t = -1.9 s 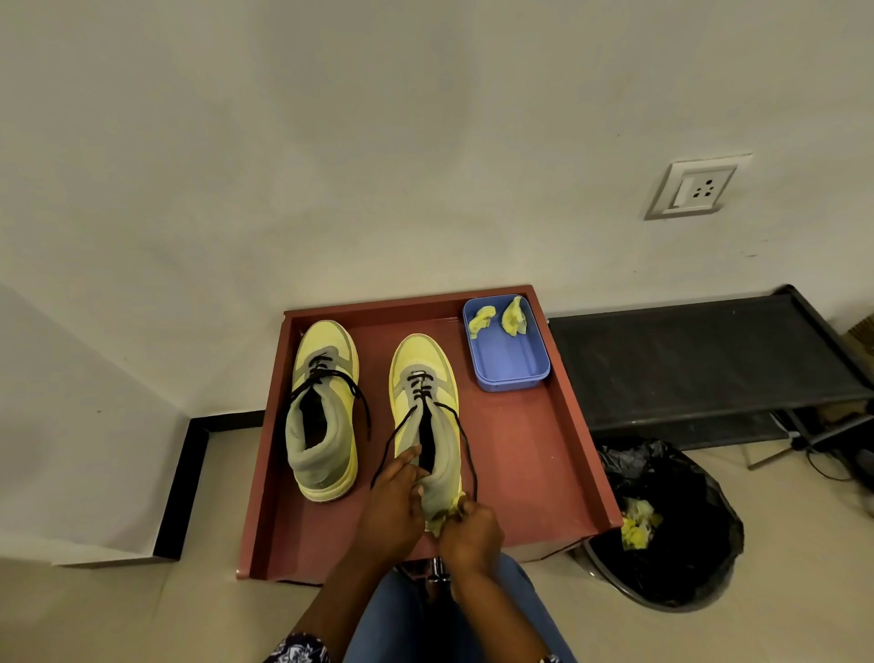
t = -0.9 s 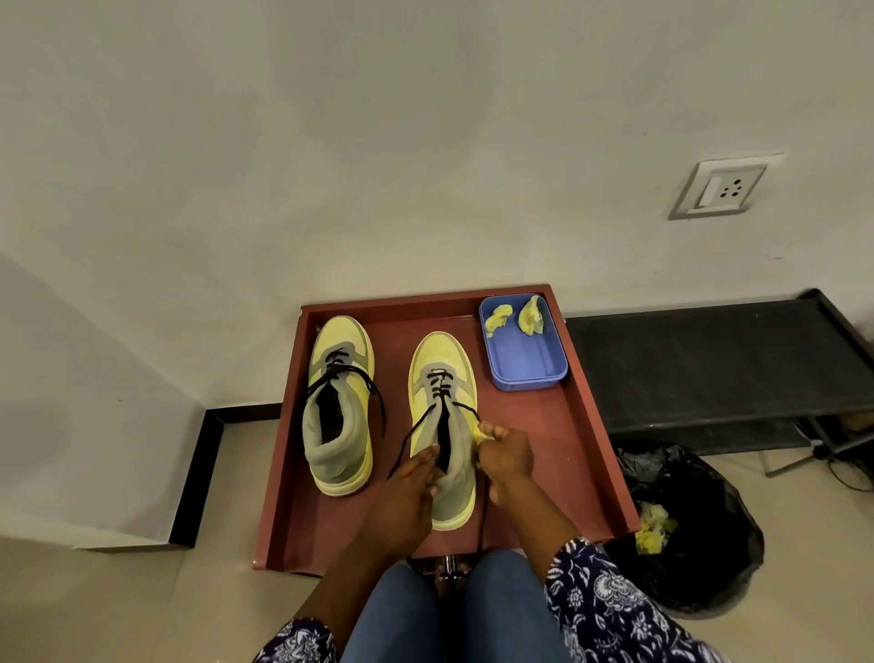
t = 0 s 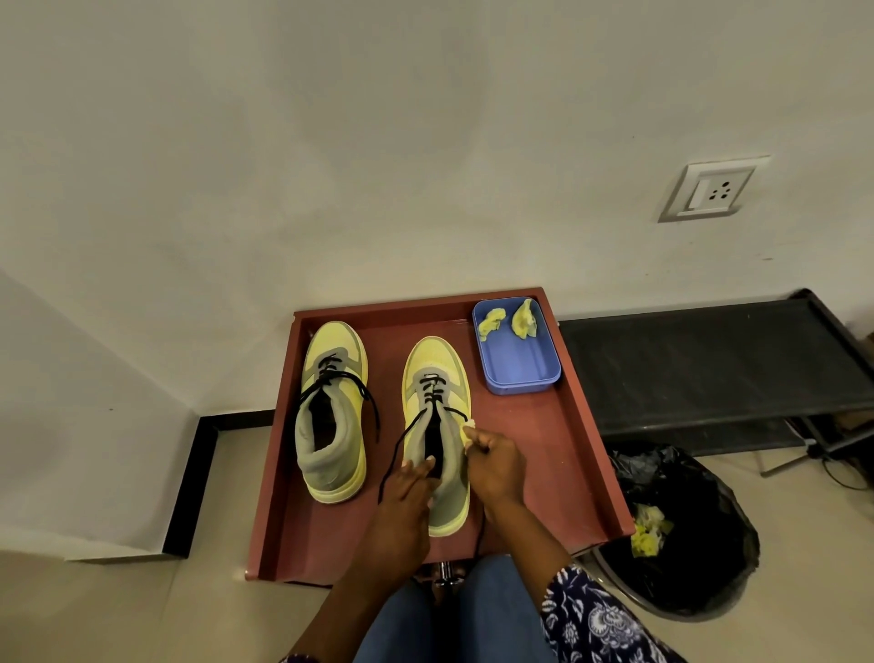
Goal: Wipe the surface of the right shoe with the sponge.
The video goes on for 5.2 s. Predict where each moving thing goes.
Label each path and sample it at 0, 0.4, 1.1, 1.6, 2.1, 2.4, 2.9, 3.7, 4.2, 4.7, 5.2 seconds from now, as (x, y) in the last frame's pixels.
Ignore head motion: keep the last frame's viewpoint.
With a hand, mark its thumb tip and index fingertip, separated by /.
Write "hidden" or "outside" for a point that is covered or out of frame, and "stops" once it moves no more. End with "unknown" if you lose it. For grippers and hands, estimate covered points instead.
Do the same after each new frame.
small yellow sponge piece: (467, 433) (461, 448) (449, 447) (474, 408) (464, 433) (462, 473) (467, 410) (456, 431) (455, 393) (452, 427) (452, 424)
left hand: (426, 496)/(443, 477) (420, 507)/(427, 487) (415, 447)/(430, 417) (416, 458)/(432, 429) (416, 457)/(431, 427) (414, 459)/(432, 425) (416, 450)/(433, 428) stops
right hand: (474, 445)/(466, 426) (466, 468)/(455, 443) (455, 457)/(443, 443) (477, 412)/(465, 408) (467, 450)/(457, 431) (457, 491)/(453, 473) (466, 420)/(464, 410) (460, 445)/(451, 426) (458, 401)/(458, 382) (459, 440)/(447, 420) (454, 427)/(447, 412)

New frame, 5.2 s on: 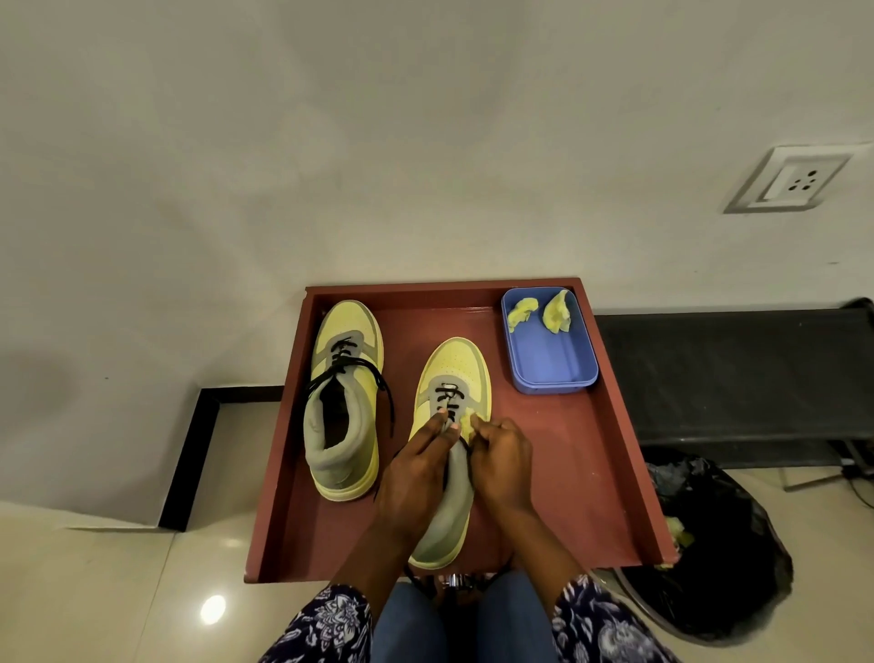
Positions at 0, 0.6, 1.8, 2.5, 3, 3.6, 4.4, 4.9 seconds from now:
yellow and grey sneaker: (448, 446) (447, 446) (447, 445) (438, 446) (440, 480) stops
small yellow sponge piece: (477, 424) (461, 422) (489, 383) (479, 445) (488, 481) (530, 427) (527, 410) (520, 452)
left hand: (435, 450)/(452, 429) (444, 453)/(453, 430) (436, 449)/(453, 430) (432, 422)/(441, 415) (431, 473)/(451, 471) (431, 480)/(451, 477) stops
right hand: (478, 428)/(471, 410) (474, 437)/(455, 416) (483, 398)/(489, 377) (474, 453)/(470, 438) (490, 489)/(497, 470) (524, 445)/(524, 425) (532, 418)/(529, 402) (518, 464)/(516, 445)

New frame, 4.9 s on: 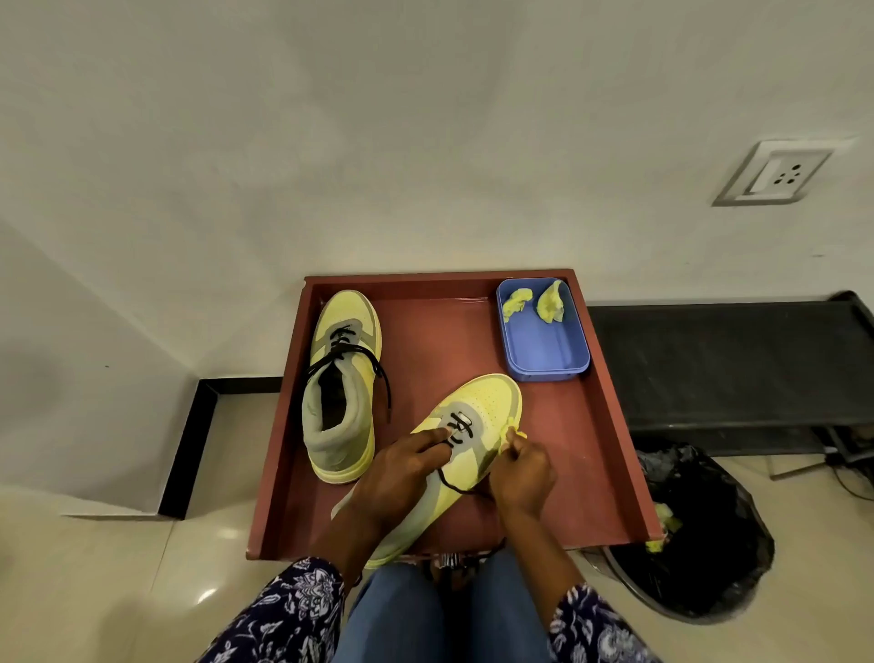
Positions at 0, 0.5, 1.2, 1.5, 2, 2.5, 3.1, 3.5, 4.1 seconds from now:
small yellow sponge piece: (513, 436) (490, 467) (513, 393) (494, 422) (500, 375) (483, 390) (484, 376) (441, 403) (470, 383)
right hand: (511, 447)/(510, 430) (494, 471)/(497, 455) (513, 411)/(508, 387) (483, 434)/(481, 428) (503, 391)/(498, 372) (483, 406)/(478, 408) (497, 381)/(488, 367) (458, 399)/(437, 395) (486, 381)/(467, 377)

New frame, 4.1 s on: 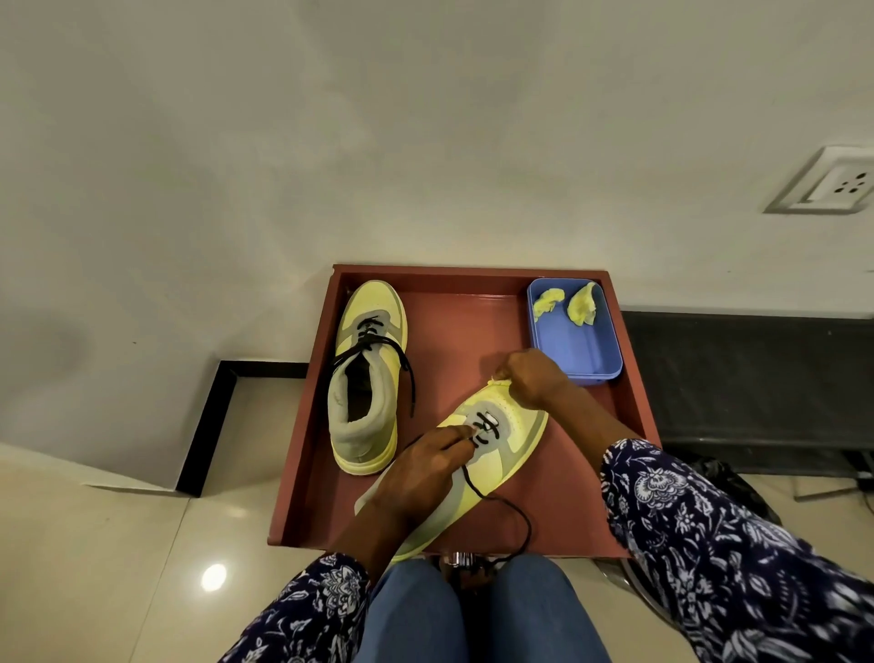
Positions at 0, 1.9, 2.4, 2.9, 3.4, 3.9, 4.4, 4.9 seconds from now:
small yellow sponge piece: (497, 383) (527, 377) (544, 405) (502, 470) (536, 435) (546, 394) (520, 453) (521, 473)
right hand: (514, 381)/(493, 376) (515, 381)/(517, 386) (535, 429)/(534, 403) (486, 486)/(478, 467) (532, 436)/(531, 429) (547, 409)/(544, 391) (516, 465)/(514, 452) (534, 481)/(524, 456)

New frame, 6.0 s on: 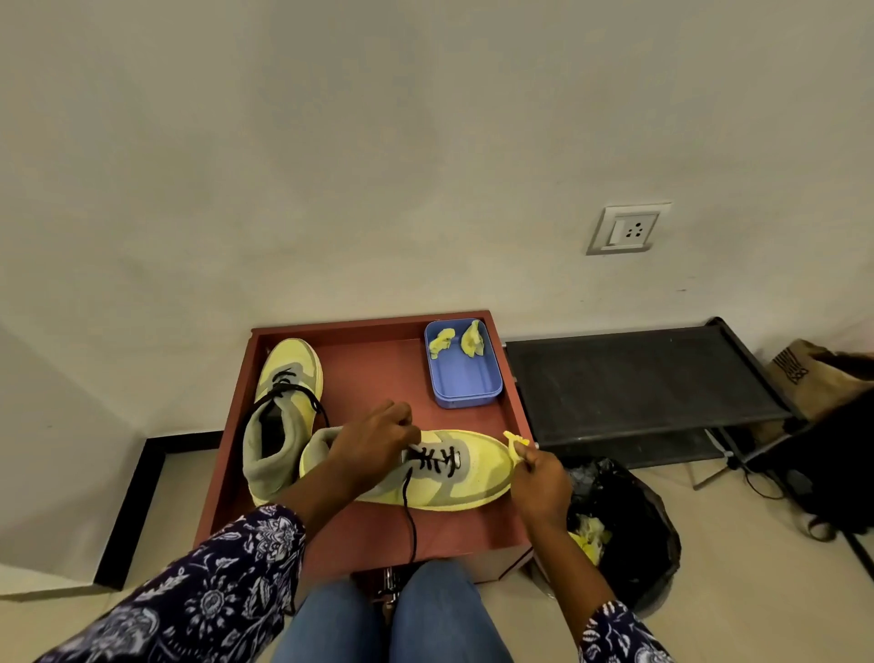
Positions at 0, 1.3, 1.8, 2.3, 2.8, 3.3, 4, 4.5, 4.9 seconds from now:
yellow and grey sneaker: (407, 466) (392, 444) (391, 443) (389, 443) (385, 442) (381, 442) (377, 448) stops
small yellow sponge piece: (518, 446) (451, 500) (427, 519) (441, 485) (427, 512) (426, 481) (413, 465) (409, 521) (410, 455)
left hand: (399, 463)/(404, 456) (425, 475)/(372, 437) (419, 474)/(366, 437) (415, 473)/(364, 433) (404, 473)/(361, 433) (397, 475)/(353, 427) (385, 481)/(349, 434) stops
right hand: (526, 461)/(519, 443) (453, 511)/(446, 492) (434, 527)/(429, 517) (454, 500)/(444, 482) (433, 528)/(423, 508) (436, 491)/(426, 475) (422, 489)/(413, 498) (418, 534)/(397, 539) (416, 464)/(403, 453)

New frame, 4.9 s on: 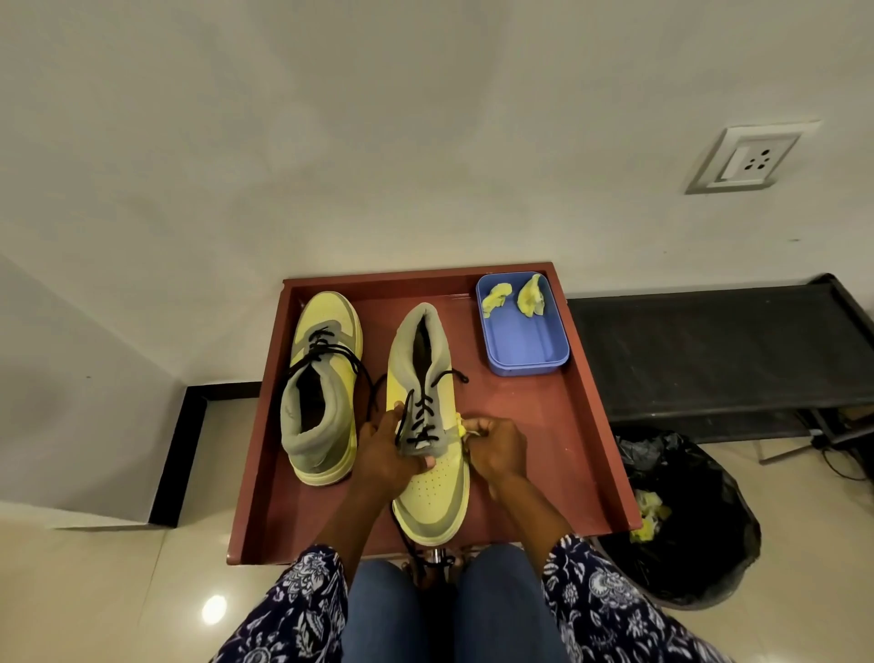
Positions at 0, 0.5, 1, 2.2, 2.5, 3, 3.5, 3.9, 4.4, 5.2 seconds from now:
small yellow sponge piece: (462, 428) (457, 435) (460, 420) (459, 396) (460, 416) (468, 488) (461, 420) (459, 403) (472, 483) (467, 455)
right hand: (469, 439)/(453, 425) (470, 457)/(454, 435) (472, 433)/(461, 418) (463, 405)/(457, 383) (468, 434)/(456, 410) (471, 498)/(465, 474) (467, 427)/(450, 413) (462, 412)/(449, 398) (475, 490)/(459, 479) (478, 461)/(456, 466)

